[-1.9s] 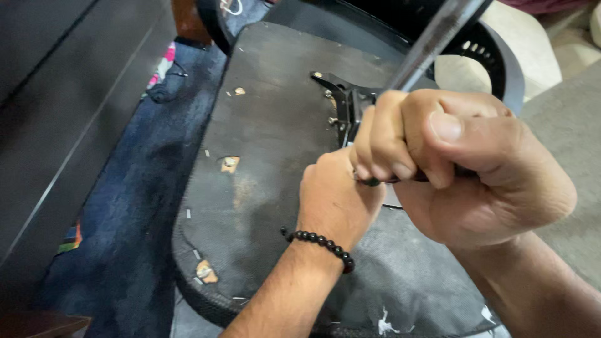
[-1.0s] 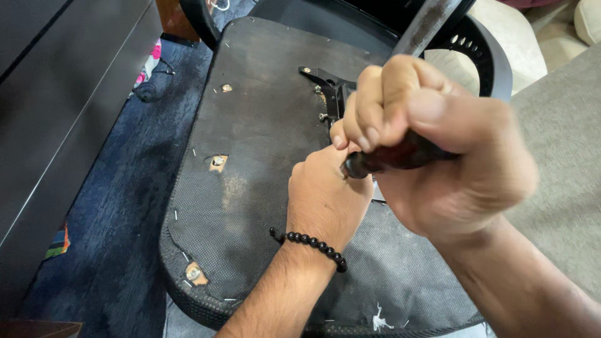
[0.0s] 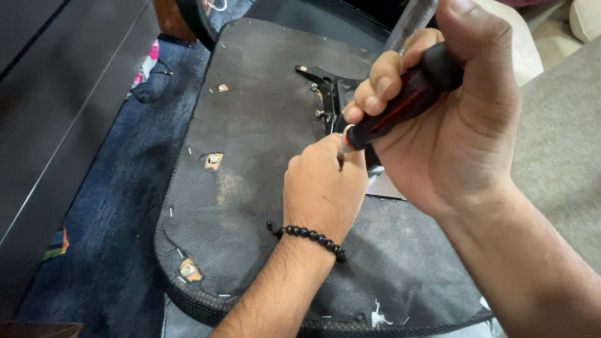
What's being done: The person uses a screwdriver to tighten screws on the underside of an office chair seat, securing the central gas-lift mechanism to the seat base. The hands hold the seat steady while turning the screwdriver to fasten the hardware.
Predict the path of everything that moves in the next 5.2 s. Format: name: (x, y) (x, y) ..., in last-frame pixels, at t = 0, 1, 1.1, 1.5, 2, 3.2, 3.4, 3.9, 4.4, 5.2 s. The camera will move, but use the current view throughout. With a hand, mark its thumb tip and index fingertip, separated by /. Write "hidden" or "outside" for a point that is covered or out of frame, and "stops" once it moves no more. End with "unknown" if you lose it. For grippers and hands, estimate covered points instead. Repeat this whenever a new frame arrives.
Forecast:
red and black screwdriver: (390, 111) (385, 109) (384, 104) (376, 99) (358, 103) (396, 141) (401, 131) (406, 119) (364, 114) (385, 118)
left hand: (355, 137)/(350, 158) (355, 140)/(348, 159) (354, 139)/(347, 165) (359, 134)/(348, 163) (354, 139)/(348, 156) (371, 143)/(356, 161) (362, 140)/(354, 160) (361, 152)/(353, 165) (340, 114)/(347, 160) (346, 114)/(350, 150)
right hand: (478, 37)/(424, 95) (466, 51)/(409, 101) (468, 53)/(404, 101) (462, 22)/(405, 60) (449, 43)/(398, 59) (385, 42)/(382, 131) (391, 33)/(394, 116) (420, 21)/(406, 115) (416, 55)/(385, 90) (462, 56)/(442, 116)

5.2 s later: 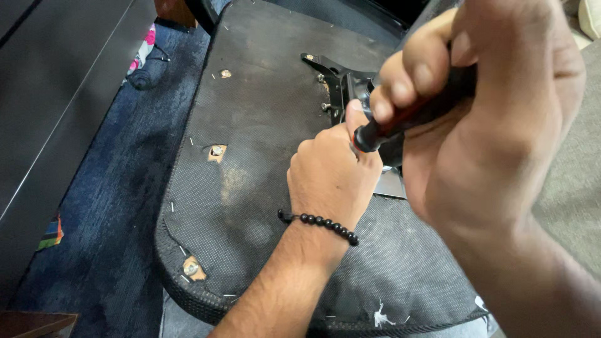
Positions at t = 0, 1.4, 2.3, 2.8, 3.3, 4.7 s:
red and black screwdriver: (406, 115) (390, 102) (403, 122) (427, 114) (402, 119) (415, 102)
left hand: (360, 108)/(362, 147) (363, 103)/(363, 147) (384, 126)/(360, 160) (379, 135)/(373, 143) (357, 106)/(366, 151) (363, 111)/(358, 140)
right hand: (512, 50)/(475, 115) (484, 47)/(438, 21) (532, 38)/(477, 126) outside/(450, 80) (468, 68)/(436, 117) (558, 11)/(472, 85)

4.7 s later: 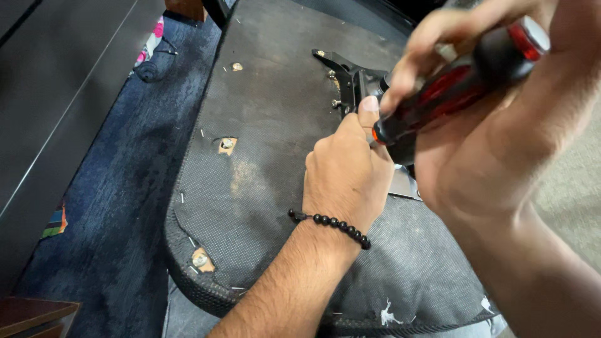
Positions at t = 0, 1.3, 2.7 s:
red and black screwdriver: (432, 99) (393, 88) (413, 120)
left hand: (376, 108)/(369, 137) (354, 93)/(367, 136) (386, 126)/(373, 148)
right hand: (598, 4)/(497, 82) (487, 73)/(435, 103) (588, 15)/(500, 123)

